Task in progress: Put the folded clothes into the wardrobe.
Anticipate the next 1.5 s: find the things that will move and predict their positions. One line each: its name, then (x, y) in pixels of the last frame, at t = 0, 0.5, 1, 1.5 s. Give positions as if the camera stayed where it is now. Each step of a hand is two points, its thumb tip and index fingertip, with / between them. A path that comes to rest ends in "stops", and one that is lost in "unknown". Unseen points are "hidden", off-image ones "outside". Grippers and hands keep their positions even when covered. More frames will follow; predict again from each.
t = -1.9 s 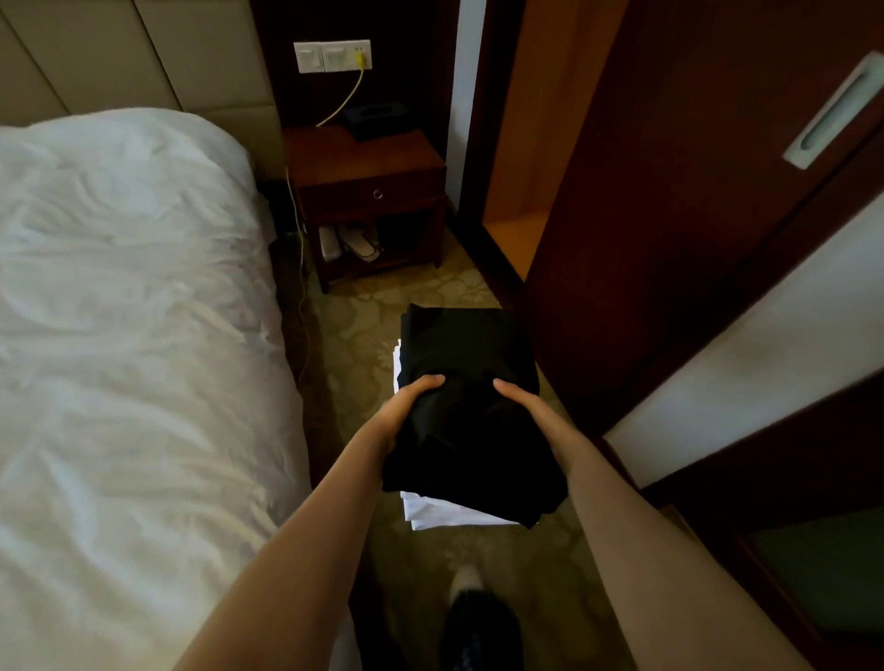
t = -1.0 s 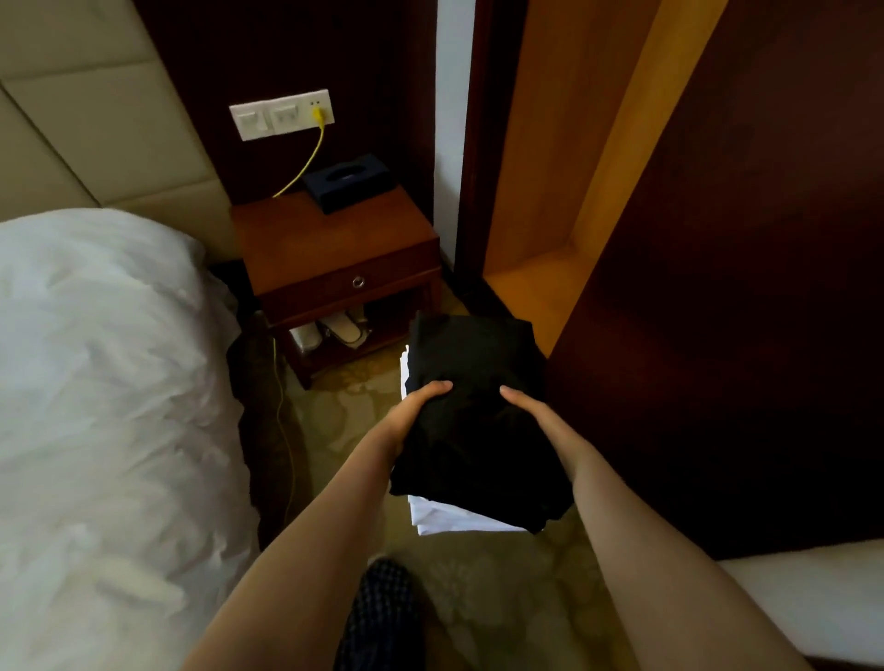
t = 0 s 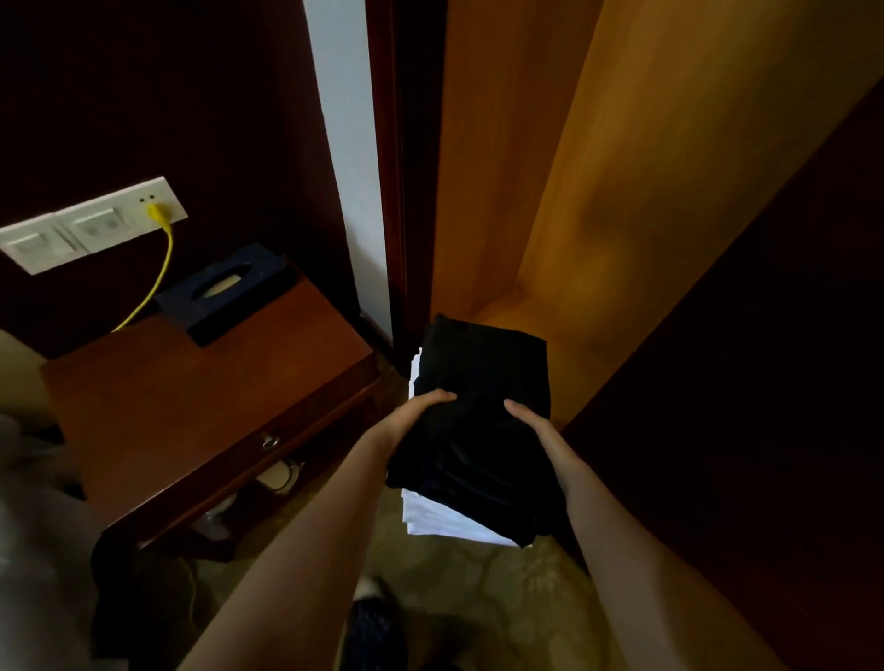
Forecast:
stack of folded black and white clothes: (477, 426) (469, 321) (479, 333) (497, 330)
left hand: (458, 395)/(458, 414) (456, 300)/(457, 312) (472, 317)/(473, 326) (491, 314)/(488, 322)
right hand: (501, 405)/(490, 419) (486, 309)/(477, 316) (491, 328)/(486, 335) (508, 328)/(503, 334)

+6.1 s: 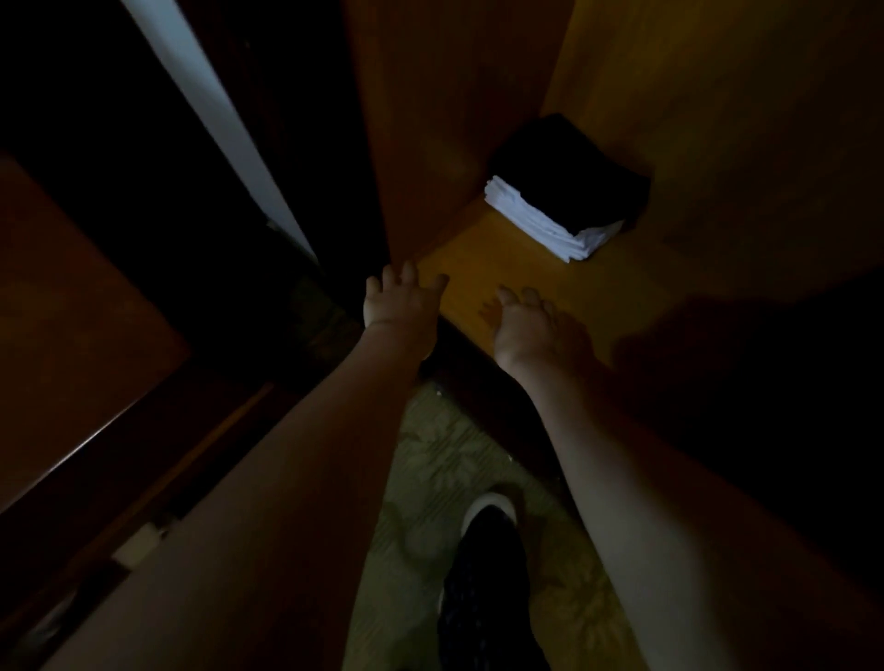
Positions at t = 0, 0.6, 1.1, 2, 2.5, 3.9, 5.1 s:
left hand: (421, 336)/(439, 266) (258, 548)/(235, 402) unknown
right hand: (502, 333)/(500, 280) (396, 484)/(377, 386) outside unknown

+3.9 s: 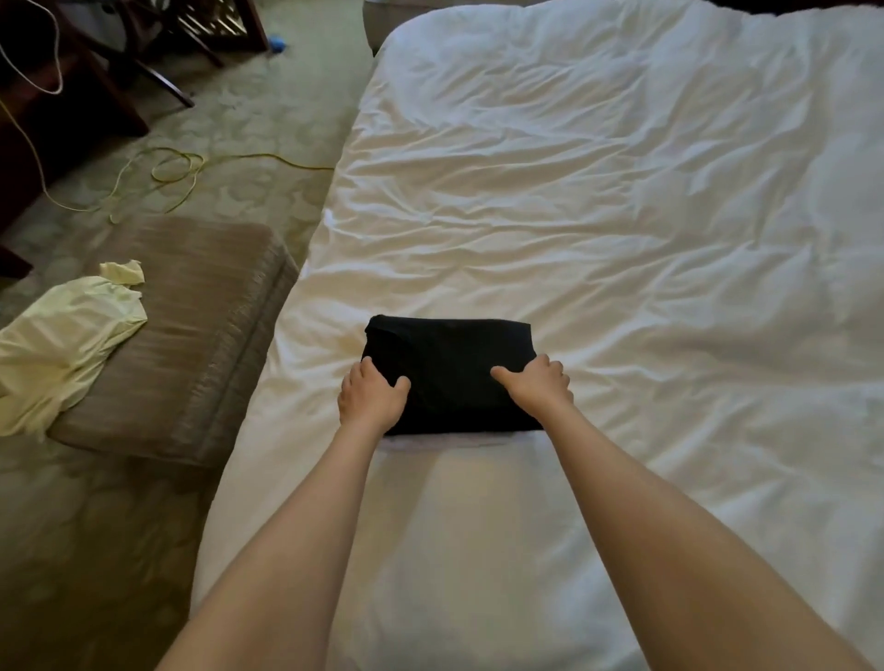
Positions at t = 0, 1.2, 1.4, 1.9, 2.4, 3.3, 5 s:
stack of folded black and white clothes: (452, 378) (447, 378) (494, 423) outside outside hidden hidden
left hand: (401, 374)/(365, 356) (404, 386)/(411, 400) (449, 414)/(450, 424) (690, 653)/(656, 632) outside unknown
right hand: (495, 365)/(536, 360) (493, 410)/(508, 420) (542, 453)/(555, 467) outside outside unknown

